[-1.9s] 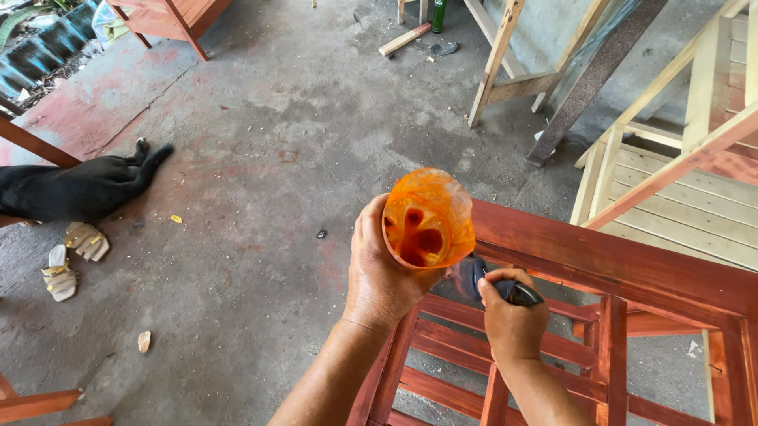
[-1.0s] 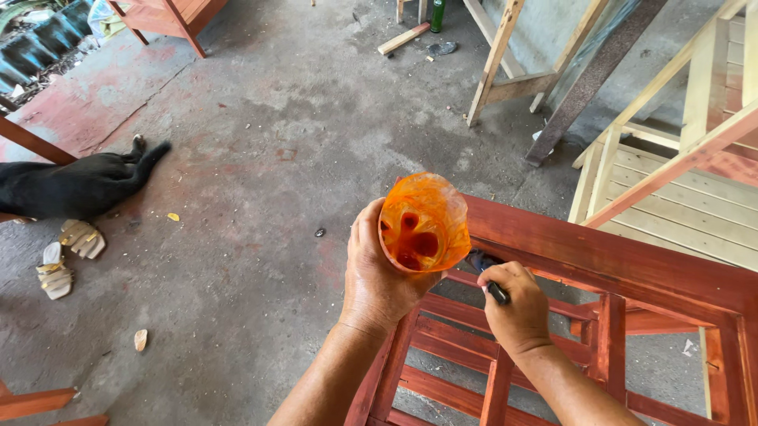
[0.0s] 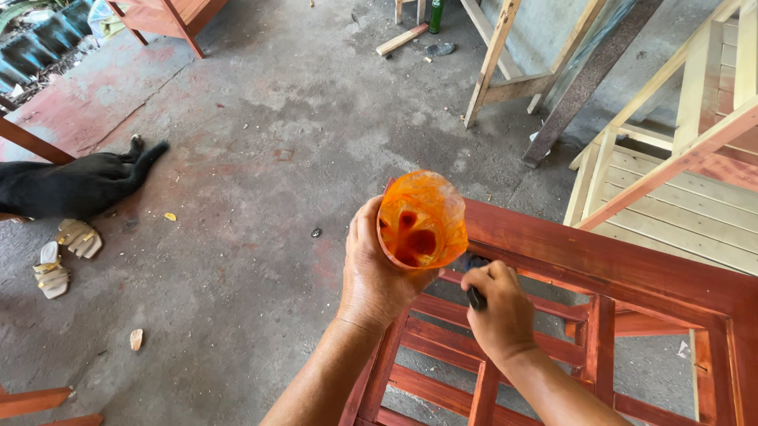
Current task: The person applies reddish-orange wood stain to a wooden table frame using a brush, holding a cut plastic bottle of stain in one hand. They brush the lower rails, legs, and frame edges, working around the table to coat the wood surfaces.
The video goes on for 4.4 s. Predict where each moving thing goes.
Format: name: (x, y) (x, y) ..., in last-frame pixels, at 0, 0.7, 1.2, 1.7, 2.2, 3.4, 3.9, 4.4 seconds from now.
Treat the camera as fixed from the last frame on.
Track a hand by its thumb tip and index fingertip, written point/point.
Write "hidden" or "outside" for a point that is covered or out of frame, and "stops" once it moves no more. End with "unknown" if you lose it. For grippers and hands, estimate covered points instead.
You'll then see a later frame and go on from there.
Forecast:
cut plastic bottle of orange stain: (422, 221) (420, 227) (427, 227) (431, 231) (420, 220) (421, 225) (411, 219) (401, 235)
dark-handled paintbrush: (476, 282) (463, 328) (449, 328) (468, 286) (465, 289) (485, 252) (473, 290) (465, 298)
left hand: (443, 269)/(382, 196) (440, 272)/(381, 202) (446, 270)/(382, 202) (451, 276)/(388, 206) (446, 265)/(379, 195) (443, 275)/(378, 202) (442, 268)/(372, 200) (427, 280)/(362, 215)
right hand: (471, 286)/(462, 287) (461, 326)/(464, 327) (439, 325)/(442, 326) (454, 301)/(451, 294) (446, 301)/(447, 299) (499, 262)/(489, 266) (488, 300)/(479, 306) (480, 308)/(476, 318)

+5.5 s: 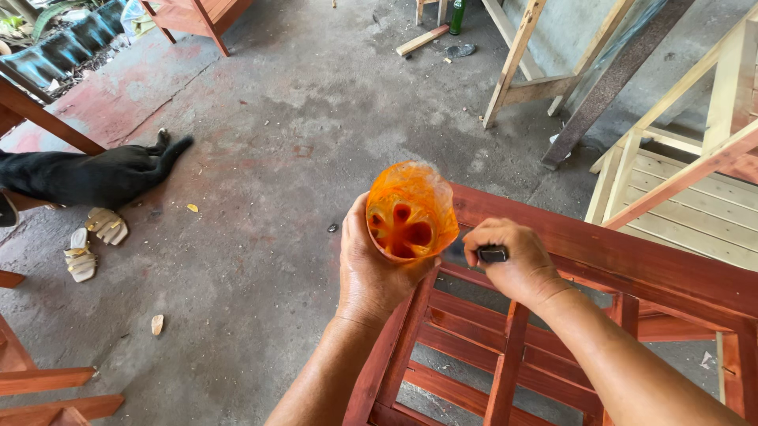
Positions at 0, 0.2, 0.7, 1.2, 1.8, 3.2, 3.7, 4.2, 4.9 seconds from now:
cut plastic bottle of orange stain: (411, 213) (410, 215) (414, 211) (411, 216) (447, 210) (554, 226) (571, 232) (582, 230) (546, 221)
dark-handled paintbrush: (478, 253) (466, 283) (450, 284) (463, 251) (591, 281) (717, 327) (674, 324) (725, 351) (604, 267)
left hand: (436, 258)/(371, 193) (439, 259)/(370, 195) (440, 254)/(374, 190) (440, 257)/(376, 196) (470, 258)/(411, 186) (570, 281)/(516, 195) (587, 286)/(533, 199) (599, 285)/(544, 195) (566, 274)/(506, 189)
right hand: (465, 266)/(462, 269) (459, 291)/(463, 298) (457, 294)/(462, 293) (468, 248)/(459, 246) (596, 296)/(583, 292) (721, 349)/(722, 341) (661, 358)/(658, 336) (728, 370)/(714, 364) (594, 275)/(605, 274)

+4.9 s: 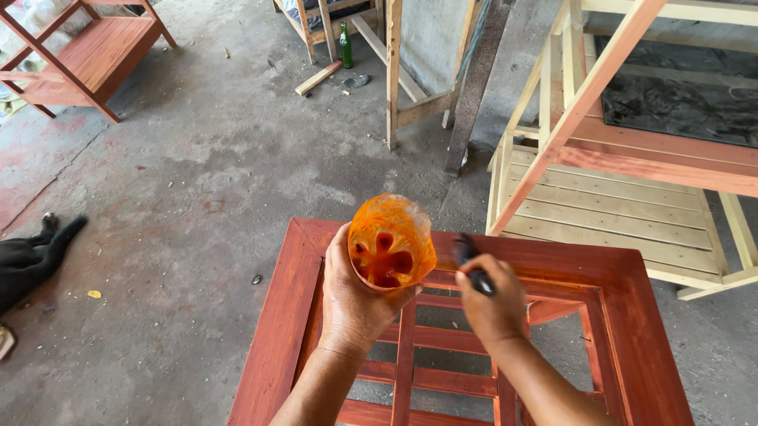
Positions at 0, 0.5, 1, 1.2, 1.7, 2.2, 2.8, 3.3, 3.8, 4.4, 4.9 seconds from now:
cut plastic bottle of orange stain: (391, 243) (381, 236) (330, 233) (304, 230) (290, 256) (298, 279) (302, 265) (282, 260) (299, 249) (260, 253) (228, 259)
dark-handled paintbrush: (473, 265) (624, 272) (493, 254) (419, 247) (364, 211) (334, 248) (295, 268) (374, 237) (558, 263) (418, 256) (300, 237)
left hand: (419, 287)/(349, 221) (410, 281)/(342, 218) (361, 270)/(290, 217) (334, 270)/(261, 216) (314, 285)/(250, 234) (322, 307)/(262, 254) (315, 306)/(272, 247) (300, 294)/(242, 246) (319, 282)/(260, 234) (282, 282)/(217, 242) (254, 289)/(182, 250)
right hand: (467, 275)/(474, 271) (623, 273)/(637, 271) (482, 269)/(487, 264) (405, 264)/(407, 261) (360, 214)/(369, 202) (325, 252)/(335, 239) (301, 280)/(295, 272) (391, 230)/(396, 228) (569, 263)/(574, 263) (408, 275)/(410, 272) (289, 260)/(290, 256)

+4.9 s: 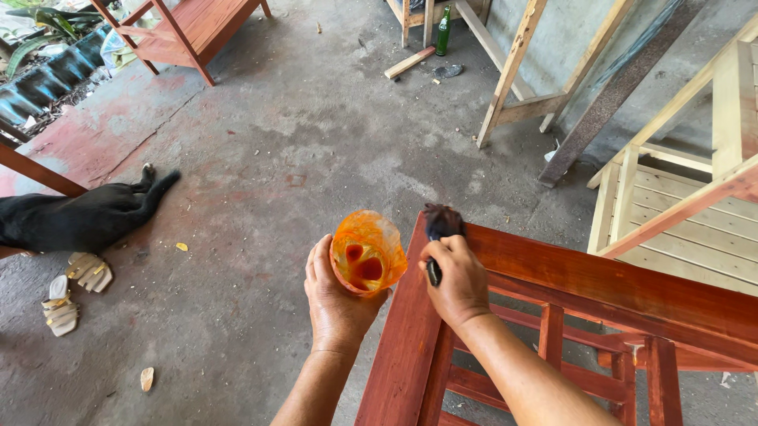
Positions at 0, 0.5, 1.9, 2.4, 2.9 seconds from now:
cut plastic bottle of orange stain: (367, 252) (389, 252) (556, 263) (565, 268) (571, 273)
dark-handled paintbrush: (439, 240) (460, 283) outside outside outside
left hand: (388, 288)/(327, 236) (408, 288)/(350, 234) (569, 309)/(518, 236) (583, 315)/(531, 240) (588, 317)/(535, 244)
right hand: (423, 263)/(426, 259) (458, 315)/(453, 307) outside outside outside

